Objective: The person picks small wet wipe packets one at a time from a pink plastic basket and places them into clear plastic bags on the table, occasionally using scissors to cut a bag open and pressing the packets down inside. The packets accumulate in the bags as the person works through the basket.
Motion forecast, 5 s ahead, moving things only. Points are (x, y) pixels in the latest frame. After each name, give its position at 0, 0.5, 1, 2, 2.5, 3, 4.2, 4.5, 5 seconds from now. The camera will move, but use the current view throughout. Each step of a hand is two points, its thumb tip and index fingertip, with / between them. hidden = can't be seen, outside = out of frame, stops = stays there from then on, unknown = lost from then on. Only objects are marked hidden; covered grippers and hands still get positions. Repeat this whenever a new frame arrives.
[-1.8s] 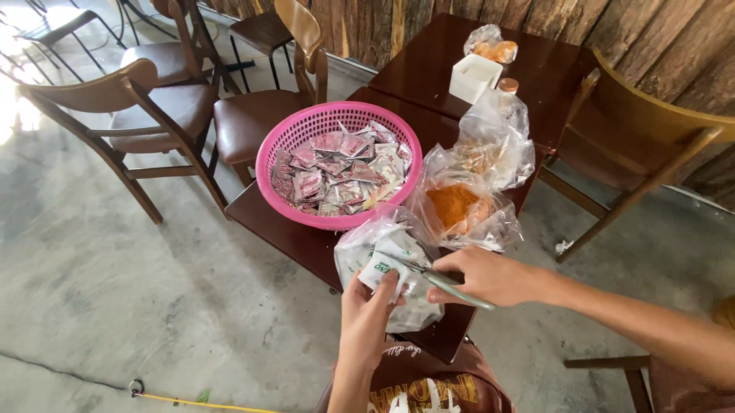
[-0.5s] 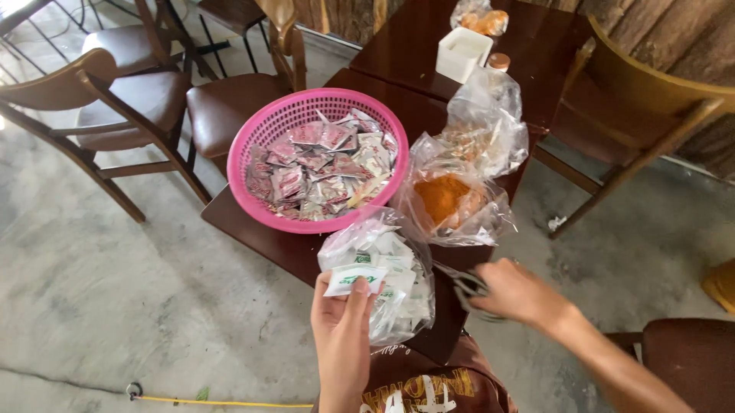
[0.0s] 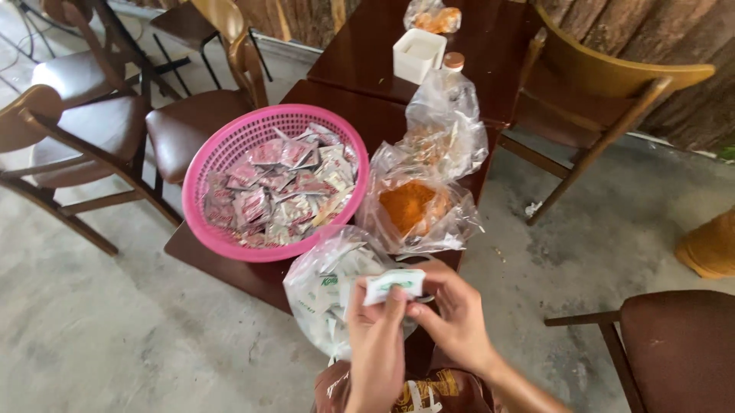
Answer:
grey-handled scissors: (431, 288) (421, 281) (410, 273) stops
white packet with green logo: (394, 286) (450, 239) (495, 124) (421, 133) hidden hidden (457, 150) (412, 255) hidden
clear plastic bag of white-and-green packets: (333, 293) (333, 293) (333, 293) (333, 293) (333, 293) (333, 293) (333, 293) (333, 293) (349, 305)
left hand: (394, 288)/(387, 281) (449, 250)/(445, 244) (481, 252)/(469, 229) (503, 291)/(498, 271) (501, 291)/(497, 272) (502, 290)/(500, 270) (446, 244)/(422, 212) (415, 264)/(410, 261) (308, 286)/(290, 257)
right hand: (408, 307)/(411, 279) (473, 246)/(463, 237) (510, 130)/(501, 130) (436, 109)/(433, 108) (441, 93)/(441, 92) (444, 99)/(446, 97) (472, 143)/(471, 120) (428, 249)/(417, 233) (352, 284)/(340, 277)

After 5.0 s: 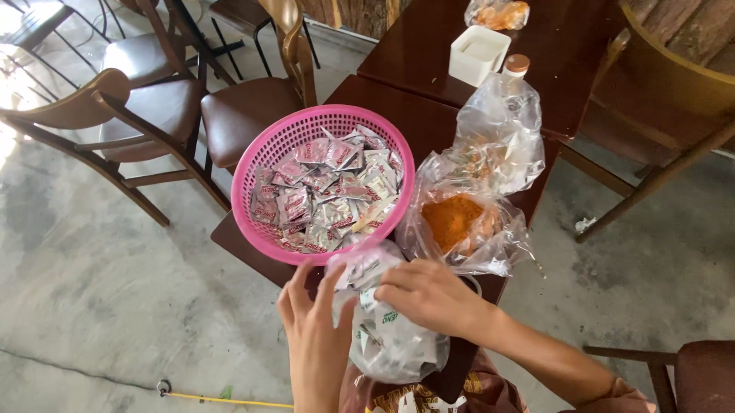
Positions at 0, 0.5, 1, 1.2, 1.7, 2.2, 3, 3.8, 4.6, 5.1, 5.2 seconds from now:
clear plastic bag of white-and-green packets: (388, 319) (379, 312) (377, 315) (376, 307) (382, 304) (390, 310) (395, 303) (398, 303) (394, 314) stops
left hand: (350, 297)/(335, 267) (340, 280)/(334, 263) (331, 278)/(330, 269) (318, 282)/(324, 273) (342, 283)/(338, 264) (356, 285)/(343, 283) (349, 282)/(342, 272) (350, 287)/(344, 273) (322, 244)/(317, 230) (352, 248)/(346, 213) (349, 240)/(345, 222)
right hand: (393, 299)/(382, 291) (389, 312)/(359, 292) (373, 339)/(349, 321) (363, 311)/(351, 302) (389, 303)/(363, 290) (359, 248)/(357, 243) (334, 176)/(320, 175) (364, 184)/(357, 185) (365, 184)/(364, 187) (371, 170)/(365, 165) (375, 183)/(369, 172)

